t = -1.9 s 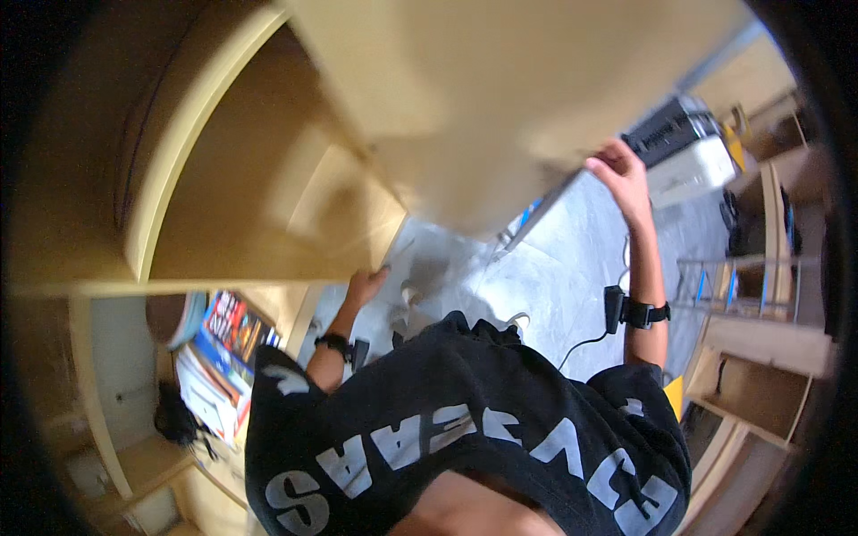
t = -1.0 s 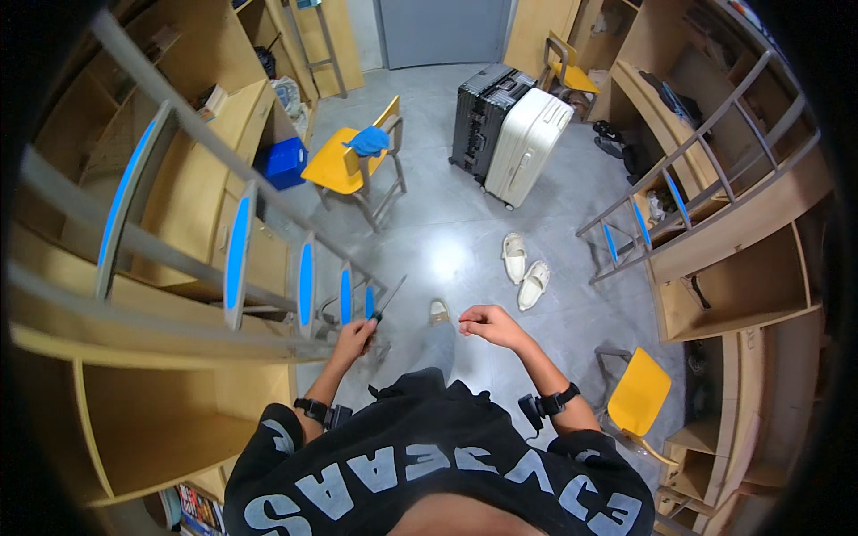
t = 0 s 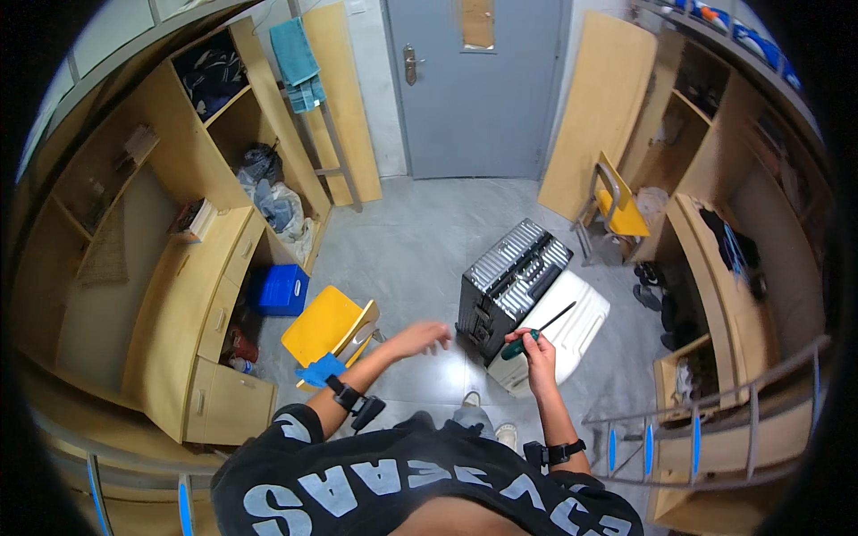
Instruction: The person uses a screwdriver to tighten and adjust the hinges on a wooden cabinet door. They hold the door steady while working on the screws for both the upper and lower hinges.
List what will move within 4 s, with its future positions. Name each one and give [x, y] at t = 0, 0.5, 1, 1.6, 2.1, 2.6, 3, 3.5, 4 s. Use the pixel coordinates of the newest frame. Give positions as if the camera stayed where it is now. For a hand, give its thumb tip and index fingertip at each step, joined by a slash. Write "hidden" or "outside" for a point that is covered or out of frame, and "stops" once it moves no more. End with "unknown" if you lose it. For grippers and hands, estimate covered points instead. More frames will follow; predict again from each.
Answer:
green-handled screwdriver: [532, 335] [503, 241] [486, 140] [463, 98] [445, 80] [405, 54] [380, 38] [366, 44] [367, 44]
light wooden cabinet door panel: [343, 107] [343, 107] [343, 107] [343, 107] [343, 107] [343, 107] [343, 107] [324, 56] [325, 46]
left hand: [447, 326]/[451, 338] [347, 263]/[355, 272] [344, 192]/[352, 196] [344, 123]/[350, 127] [352, 107]/[355, 111] [351, 73]/[354, 75] [339, 59]/[336, 60] [289, 59]/[288, 64] [292, 52]/[294, 56]
right hand: [528, 332]/[519, 330] [503, 235]/[492, 244] [484, 132]/[478, 147] [460, 93]/[458, 103] [441, 77]/[442, 85] [396, 56]/[402, 59] [373, 39]/[373, 39] [360, 45]/[359, 44] [359, 46]/[360, 47]

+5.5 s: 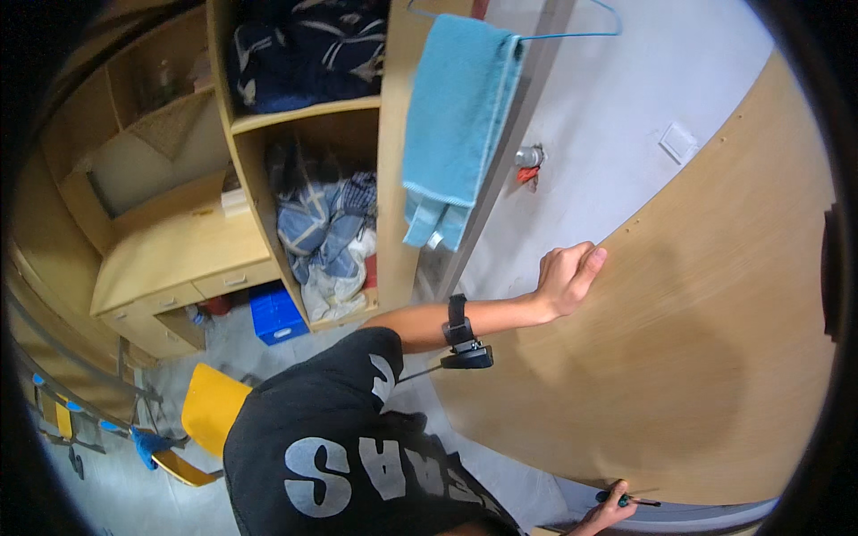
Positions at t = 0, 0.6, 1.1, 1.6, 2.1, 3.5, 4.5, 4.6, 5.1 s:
green-handled screwdriver: [626, 500] [567, 447] [529, 362] [519, 321] [516, 276] [436, 247] [389, 273] [387, 271] [379, 278]
light wooden cabinet door panel: [664, 348] [530, 197] [485, 139] [452, 122] [450, 115] [418, 120] stops
left hand: [602, 249]/[584, 271] [365, 169]/[384, 177] [354, 128]/[362, 148] [356, 116]/[365, 136] [365, 118]/[374, 126] [312, 234]/[315, 242] [279, 225]/[280, 221] stops
right hand: [625, 481]/[634, 480] [557, 425]/[580, 422] [512, 342]/[533, 343] [501, 300]/[519, 303] [500, 260]/[515, 260] [421, 259]/[424, 260] [380, 284]/[387, 289] [378, 283]/[386, 286] [370, 287]/[375, 292]

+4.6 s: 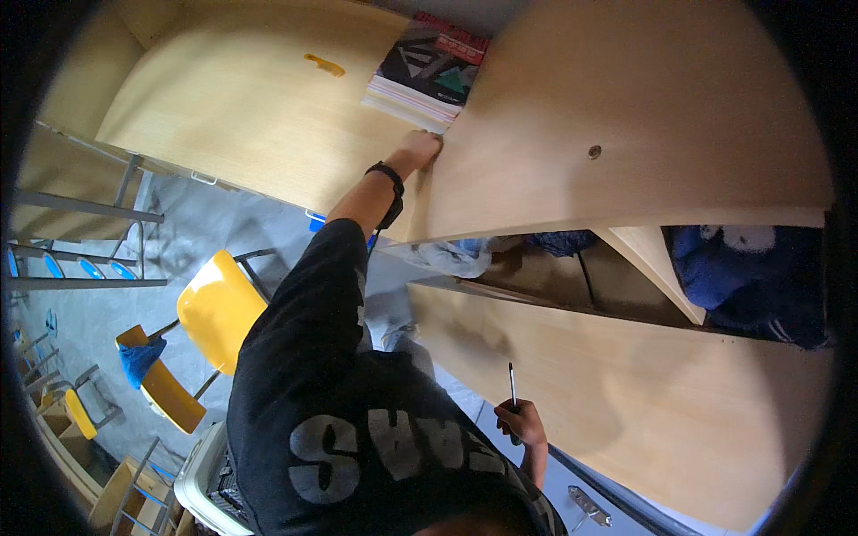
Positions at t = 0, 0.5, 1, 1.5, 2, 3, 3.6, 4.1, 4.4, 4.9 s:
green-handled screwdriver: [513, 402] [503, 409] [496, 407] [551, 394] [556, 355] [681, 347] [692, 316] [644, 395] [584, 376] [591, 377]
small metal screw: hidden hidden hidden hidden hidden hidden [515, 343] [592, 338] [653, 331] [643, 348]
left hand: [427, 153]/[432, 145] [428, 155]/[431, 150] [429, 164]/[431, 159] [448, 260]/[451, 255] [515, 355]/[520, 351] [510, 351]/[501, 330] [507, 347]/[510, 335] [562, 334]/[566, 327] [647, 327]/[655, 322] [645, 334]/[646, 335]
right hand: [497, 409]/[499, 414] [488, 412]/[488, 417] [481, 412]/[479, 416] [531, 380]/[530, 381] [532, 357]/[534, 350] [661, 329]/[663, 322] [688, 297]/[684, 292] [639, 380]/[644, 365] [586, 392]/[568, 389] [591, 390]/[574, 392]

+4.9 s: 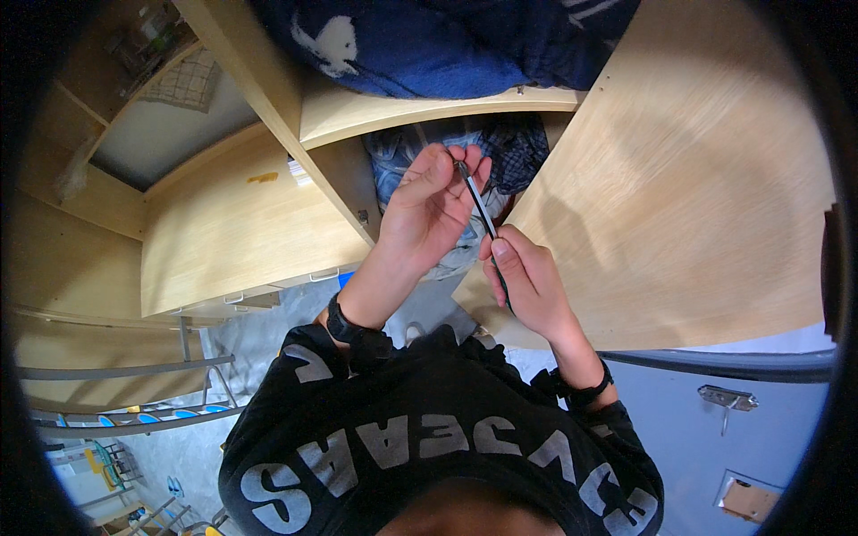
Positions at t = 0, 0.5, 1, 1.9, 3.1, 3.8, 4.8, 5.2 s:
green-handled screwdriver: [489, 233] [494, 228] [495, 255] [468, 320] [461, 321] [442, 292] outside outside
light wooden cabinet door panel: [677, 201] [677, 201] [677, 201] [677, 201] [677, 201] [677, 201] [713, 186] [723, 201]
small metal screw: [457, 165] [464, 158] [475, 152] hidden hidden hidden hidden hidden
left hand: [436, 155]/[441, 154] [449, 155]/[457, 150] [462, 155]/[485, 159] [493, 231]/[500, 245] [472, 272]/[493, 241] [467, 256]/[494, 202] unknown
right hand: [498, 244]/[490, 258] [503, 243]/[496, 258] [503, 239]/[491, 256] [503, 229]/[498, 216] [498, 229]/[493, 231] [642, 216]/[644, 202] unknown

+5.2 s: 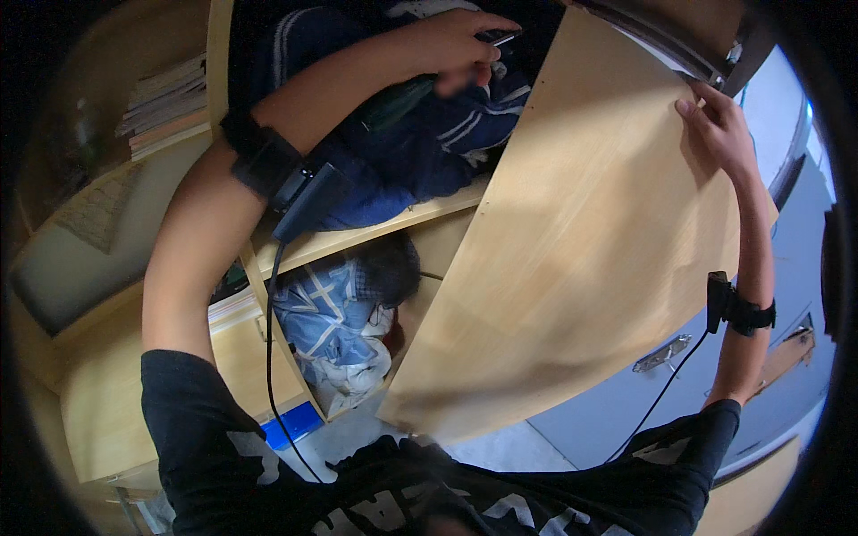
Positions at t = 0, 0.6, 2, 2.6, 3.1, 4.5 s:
green-handled screwdriver: [436, 78] [474, 92] [462, 115] [471, 131] [477, 170] hidden
light wooden cabinet door panel: [583, 234] [612, 271] [616, 259] [613, 264] stops
left hand: [488, 49]/[506, 27] [526, 77]/[543, 56] [515, 101]/[531, 77] [518, 117]/[531, 83] [522, 142]/[532, 113] unknown
right hand: [680, 98]/[687, 82] [714, 113]/[720, 95] [714, 104]/[719, 98] [727, 94]/[736, 96] [724, 92]/[734, 92] [732, 86]/[734, 68]

